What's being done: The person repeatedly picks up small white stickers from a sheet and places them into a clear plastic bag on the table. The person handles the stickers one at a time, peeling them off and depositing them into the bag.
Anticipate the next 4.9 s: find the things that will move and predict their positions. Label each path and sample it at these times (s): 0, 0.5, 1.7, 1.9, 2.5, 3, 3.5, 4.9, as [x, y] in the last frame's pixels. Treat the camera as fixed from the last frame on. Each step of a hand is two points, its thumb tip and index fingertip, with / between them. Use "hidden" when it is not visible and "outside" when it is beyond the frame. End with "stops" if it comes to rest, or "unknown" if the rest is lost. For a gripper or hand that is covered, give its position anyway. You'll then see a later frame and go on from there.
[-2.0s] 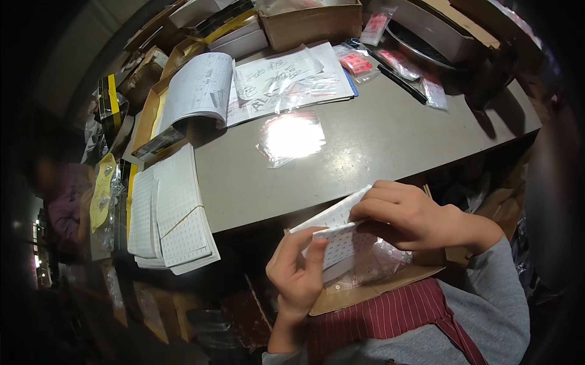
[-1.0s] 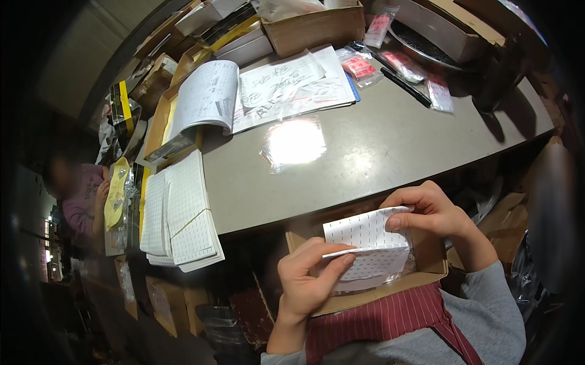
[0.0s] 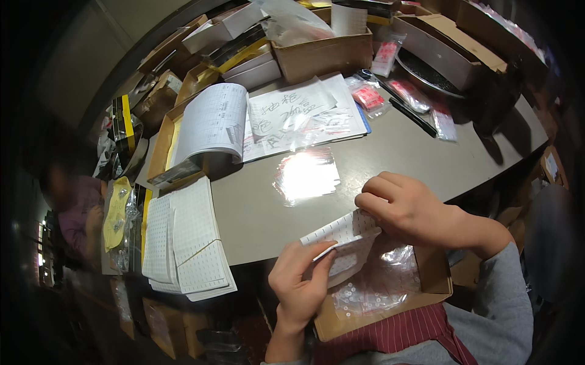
white sticker sheet: [346, 246] [323, 245] [327, 244] [328, 246] [330, 245] [329, 246] [326, 252] [325, 252]
left hand: [325, 255]/[326, 245] [307, 244]/[301, 236] [305, 240]/[303, 233] [307, 239]/[303, 232] [307, 238]/[302, 232] [305, 234]/[303, 231] [306, 231]/[301, 233] [294, 230]/[291, 253]
right hand: [382, 220]/[366, 203] [347, 187]/[342, 173] [375, 188]/[366, 167] [370, 212]/[348, 194] [349, 178]/[348, 168] [355, 166]/[360, 152] [339, 238]/[314, 216] [355, 157]/[366, 144]

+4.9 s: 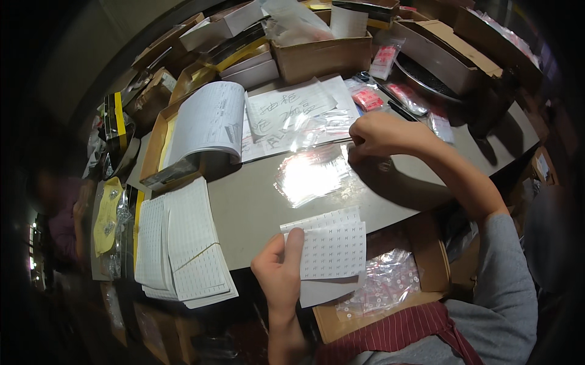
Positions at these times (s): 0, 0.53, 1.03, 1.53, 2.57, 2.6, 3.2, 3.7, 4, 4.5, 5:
white sticker sheet: [329, 253] [329, 254] [330, 253] [340, 251] [341, 246] [342, 246] [340, 241] [332, 245] [334, 243] [330, 243] [341, 240]
small clear zip bag: hidden hidden hidden hidden hidden hidden [332, 160] [348, 164] stops
left hand: [297, 231]/[293, 255] [296, 233]/[295, 255] [294, 234]/[298, 255] [314, 231]/[312, 245] [312, 223]/[306, 242] [312, 223]/[306, 242] [311, 223]/[314, 229] [312, 226]/[309, 229] stops
right hand: [355, 157]/[365, 145] [370, 161]/[374, 147] [407, 231]/[388, 228] [360, 216]/[347, 203] [339, 165]/[340, 153] [341, 164]/[343, 150] [339, 159]/[339, 148] [362, 226]/[338, 208] [362, 229]/[347, 213] [359, 234]/[347, 218] [375, 154]/[374, 149]

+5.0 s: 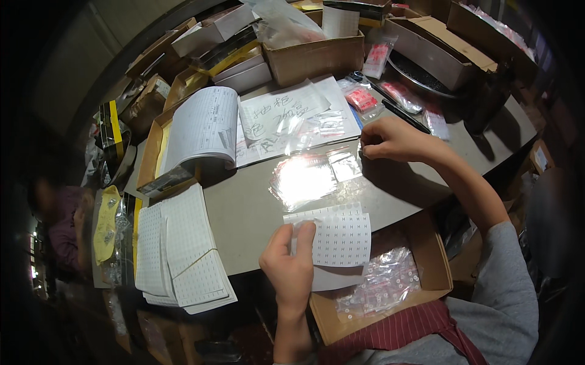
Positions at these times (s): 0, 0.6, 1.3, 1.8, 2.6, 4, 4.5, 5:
white sticker sheet: [336, 243] [333, 246] [328, 245] [337, 242] [334, 243] [330, 259] [338, 264] [353, 260]
small clear zip bag: [367, 155] [377, 197] [394, 199] [394, 199] [394, 199] hidden hidden hidden
left hand: [308, 227]/[301, 234] [305, 231]/[303, 232] [308, 227]/[302, 232] [308, 227]/[303, 231] [303, 228]/[301, 230] [291, 245]/[295, 242] [305, 259]/[306, 250] [330, 261]/[327, 252]
right hand: [368, 155]/[368, 150] [373, 205]/[372, 179] [359, 230]/[351, 220] [338, 141]/[333, 130] [378, 152]/[363, 127] [425, 242]/[411, 232] [359, 167]/[356, 162] [385, 216]/[376, 202]

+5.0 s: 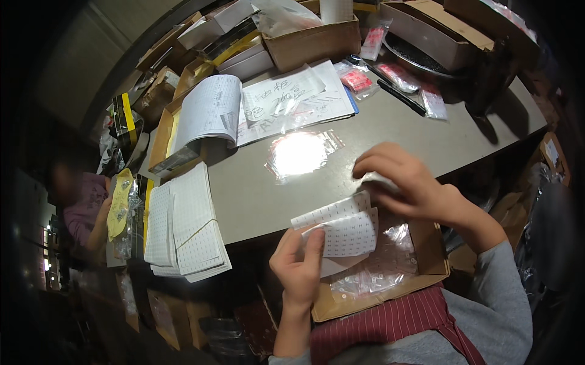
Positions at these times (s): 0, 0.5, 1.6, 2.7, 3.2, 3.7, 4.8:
white sticker sheet: [343, 234] [342, 237] [329, 222] [331, 222] [322, 222] [330, 223] [332, 226]
small clear zip bag: hidden hidden hidden [321, 149] [347, 149] stops
left hand: [319, 233]/[317, 225] [328, 227]/[325, 220] [306, 211]/[305, 216] [307, 214]/[306, 211] [299, 214]/[297, 210] [308, 213]/[303, 211] [308, 213]/[302, 210]
right hand: [375, 190]/[363, 175] [356, 219]/[351, 209] [326, 142]/[328, 140] [326, 151]/[322, 140] [345, 201]/[345, 181] [356, 206]/[345, 187] [371, 137]/[372, 132]

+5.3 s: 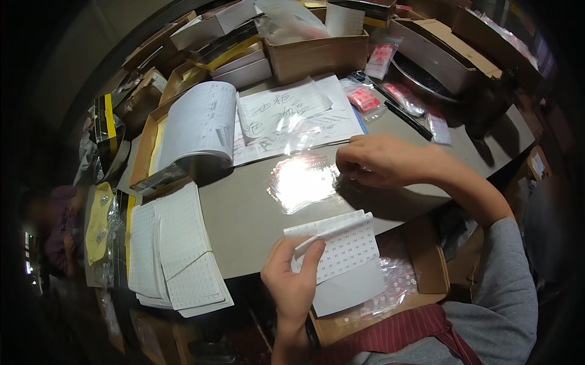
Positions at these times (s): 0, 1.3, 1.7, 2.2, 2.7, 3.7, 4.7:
white sticker sheet: [342, 258] [350, 265] [346, 254] [346, 250] [353, 242] [355, 242] [338, 262]
left hand: [318, 244]/[311, 240] [327, 260]/[325, 256] [327, 243]/[321, 237] [331, 240]/[328, 231] [336, 237]/[330, 231] [335, 235]/[329, 230] [311, 259]/[305, 249]
right hand: [359, 177]/[353, 165] [390, 237]/[384, 224] [383, 221]/[374, 207] [356, 220]/[329, 204] [373, 180]/[358, 160] [368, 175]/[370, 162] [400, 225]/[405, 202]

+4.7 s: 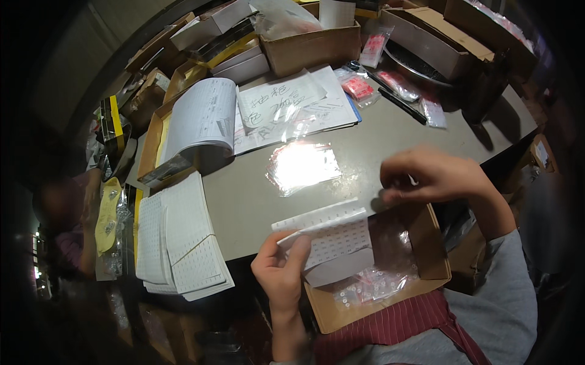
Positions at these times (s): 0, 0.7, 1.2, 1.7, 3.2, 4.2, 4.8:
white sticker sheet: [334, 242] [348, 238] [351, 240] [345, 237] [375, 293] [345, 246] [356, 224]
left hand: [307, 239]/[302, 230] [336, 224]/[333, 216] [321, 217]/[322, 223] [273, 214]/[315, 214] [340, 277]/[339, 275] [326, 236]/[322, 229] [340, 215]/[337, 211]
right hand: [395, 205]/[399, 182] [372, 219]/[356, 207] [366, 216]/[357, 199] [372, 215]/[362, 192] [407, 259]/[405, 256] [379, 178]/[380, 179] [331, 197]/[293, 167]

